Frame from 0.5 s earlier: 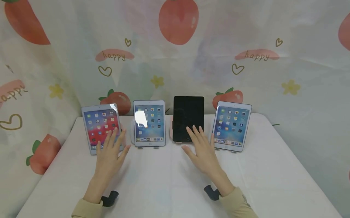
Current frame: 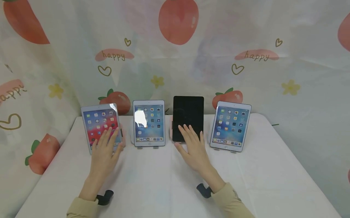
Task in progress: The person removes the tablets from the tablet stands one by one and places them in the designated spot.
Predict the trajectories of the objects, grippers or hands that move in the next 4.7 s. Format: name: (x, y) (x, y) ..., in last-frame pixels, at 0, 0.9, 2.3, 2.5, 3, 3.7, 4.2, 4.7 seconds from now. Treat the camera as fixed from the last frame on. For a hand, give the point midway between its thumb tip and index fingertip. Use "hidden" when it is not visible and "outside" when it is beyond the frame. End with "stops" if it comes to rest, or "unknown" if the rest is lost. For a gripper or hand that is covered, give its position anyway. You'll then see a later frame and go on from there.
left hand: (127, 137) (120, 131) (104, 127) (102, 126) (97, 120) (89, 114) stops
right hand: (183, 135) (169, 131) (144, 121) (140, 120) (131, 116) (128, 113) (124, 111) (124, 111)

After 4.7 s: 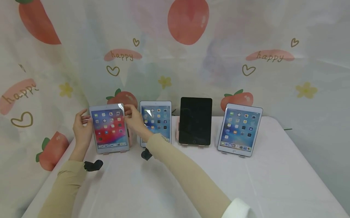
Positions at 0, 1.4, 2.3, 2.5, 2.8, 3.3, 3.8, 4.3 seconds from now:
white tablet with red and blue wallpaper: (109, 128) (106, 129) (103, 133) (104, 135) (106, 140) (108, 146) (109, 155) (110, 162)
left hand: (95, 114) (93, 114) (88, 118) (88, 120) (90, 124) (90, 131) (93, 136) (95, 141)
right hand: (131, 111) (129, 112) (129, 116) (130, 118) (132, 122) (133, 127) (135, 133) (136, 140)

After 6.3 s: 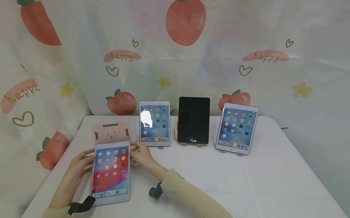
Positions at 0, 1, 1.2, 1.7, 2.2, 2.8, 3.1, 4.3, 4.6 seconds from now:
white tablet with red and blue wallpaper: (111, 172) (112, 177) (110, 178) stops
left hand: (102, 151) (102, 158) (102, 159) (103, 159) (102, 161) (102, 158) (101, 156) (116, 147) (120, 144)
right hand: (136, 148) (136, 154) (134, 155) (132, 157) (133, 158) (134, 157) (136, 157) (145, 151) (149, 148)

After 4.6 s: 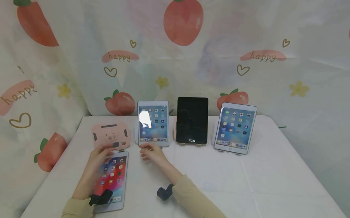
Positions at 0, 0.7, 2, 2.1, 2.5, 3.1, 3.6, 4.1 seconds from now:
left hand: (119, 145) (129, 139) (135, 126) (135, 125) (136, 119) (139, 110) (142, 107) (143, 107)
right hand: (148, 148) (159, 141) (171, 124) (171, 123) (171, 118) (175, 109) stops

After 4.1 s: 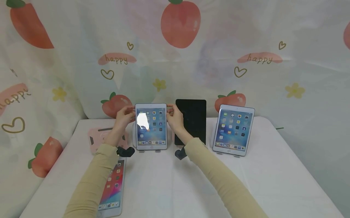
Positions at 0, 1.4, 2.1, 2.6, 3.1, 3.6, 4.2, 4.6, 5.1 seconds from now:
white tablet with blue wallpaper: (151, 127) (151, 127) (152, 127) (152, 130) (152, 139) (151, 149) (151, 161) (151, 168) (150, 171)
left hand: (141, 110) (141, 110) (141, 110) (142, 112) (140, 119) (139, 128) (137, 139) (139, 144) (139, 148)
right hand: (173, 109) (174, 110) (174, 110) (176, 113) (176, 119) (176, 127) (176, 137) (176, 142) (176, 146)

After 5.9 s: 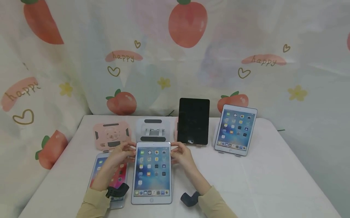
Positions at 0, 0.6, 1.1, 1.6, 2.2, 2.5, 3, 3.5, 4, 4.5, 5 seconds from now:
left hand: (143, 148) (144, 150) (143, 150) (144, 152) (143, 153) (143, 153) (143, 152) (150, 151) (156, 148) (167, 142) (177, 135)
right hand: (177, 148) (177, 150) (177, 151) (176, 153) (175, 154) (175, 154) (175, 153) (178, 151) (187, 146) (197, 139) (206, 131)

